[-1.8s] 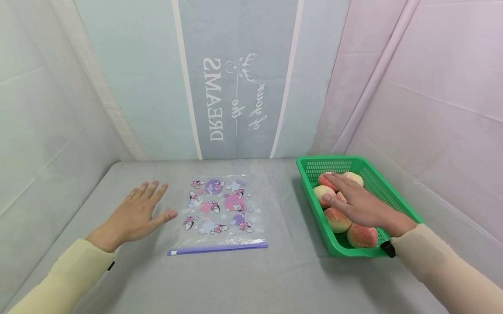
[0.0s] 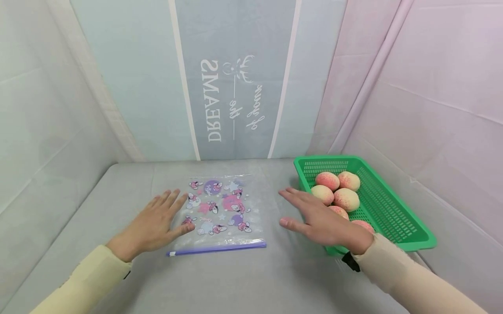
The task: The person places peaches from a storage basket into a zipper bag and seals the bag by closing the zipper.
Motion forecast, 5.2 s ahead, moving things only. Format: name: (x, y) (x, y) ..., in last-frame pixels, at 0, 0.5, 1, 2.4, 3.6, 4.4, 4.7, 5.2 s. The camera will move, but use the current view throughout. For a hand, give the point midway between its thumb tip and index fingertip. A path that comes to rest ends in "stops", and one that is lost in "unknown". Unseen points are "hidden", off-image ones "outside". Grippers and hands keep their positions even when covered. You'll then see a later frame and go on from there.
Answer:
left hand: (191, 212) (195, 216) (201, 222) (207, 249) (207, 253) (217, 254) (219, 252) (219, 248)
right hand: (284, 208) (274, 215) (268, 222) (257, 243) (262, 243) (268, 234) (263, 236) (255, 249)

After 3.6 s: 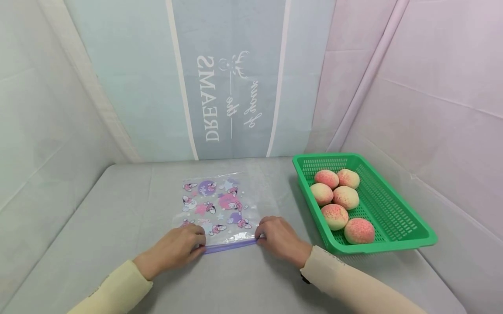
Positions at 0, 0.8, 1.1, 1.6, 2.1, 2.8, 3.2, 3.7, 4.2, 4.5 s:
left hand: (205, 254) (215, 254) (217, 252) (217, 249) (218, 247) (215, 248) (209, 246) (205, 236) (200, 217) (198, 214)
right hand: (261, 242) (267, 234) (262, 236) (254, 249) (251, 251) stops

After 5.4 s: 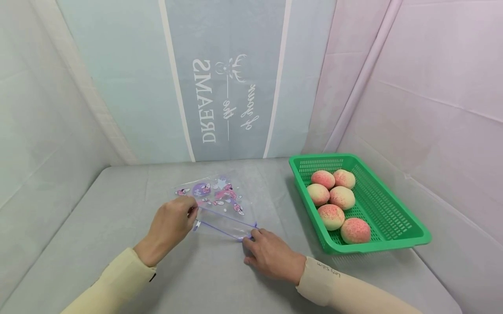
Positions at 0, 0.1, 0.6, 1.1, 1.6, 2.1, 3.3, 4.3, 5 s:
left hand: (194, 212) (194, 211) (194, 213) (206, 226) (208, 227) stops
right hand: (248, 256) (247, 256) (248, 256) (249, 255) (250, 246) (254, 240) (287, 199) (312, 176) (318, 183)

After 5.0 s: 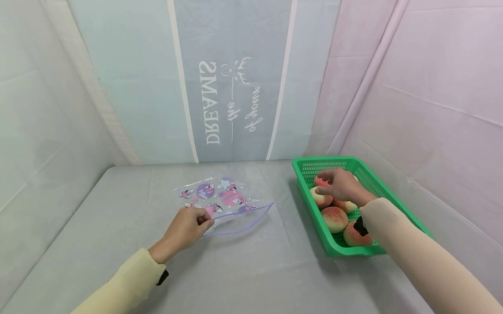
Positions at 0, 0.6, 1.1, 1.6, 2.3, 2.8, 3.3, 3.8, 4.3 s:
pink and yellow peach: (321, 197) (320, 196) (320, 197) (320, 197) (321, 197) (323, 190) (325, 180) (323, 172) (306, 172)
right hand: (321, 184) (323, 192) (322, 193) (322, 193) (322, 193) (327, 185) (333, 175) (332, 167) (315, 169)

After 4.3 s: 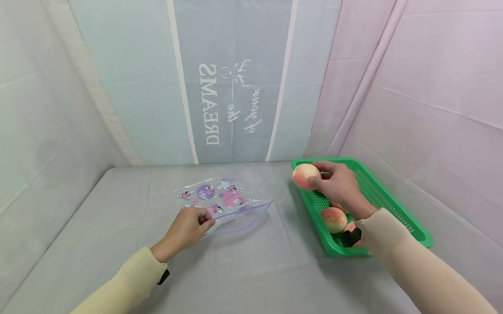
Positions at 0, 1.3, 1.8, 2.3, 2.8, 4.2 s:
pink and yellow peach: (307, 176) (269, 201) (259, 208) (253, 213) (248, 219) (237, 218)
right hand: (315, 172) (276, 196) (265, 204) (257, 211) (252, 216) (241, 216)

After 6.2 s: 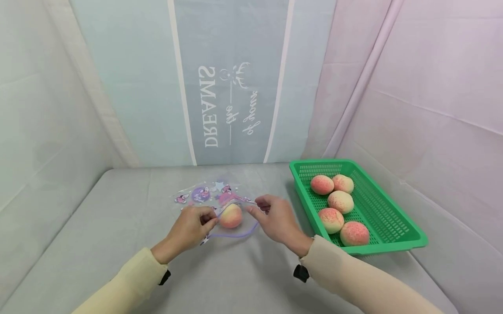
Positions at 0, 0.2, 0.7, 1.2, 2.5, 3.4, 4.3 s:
right hand: (254, 208) (259, 203) (276, 185) (296, 169) (336, 175) (344, 186) (346, 199)

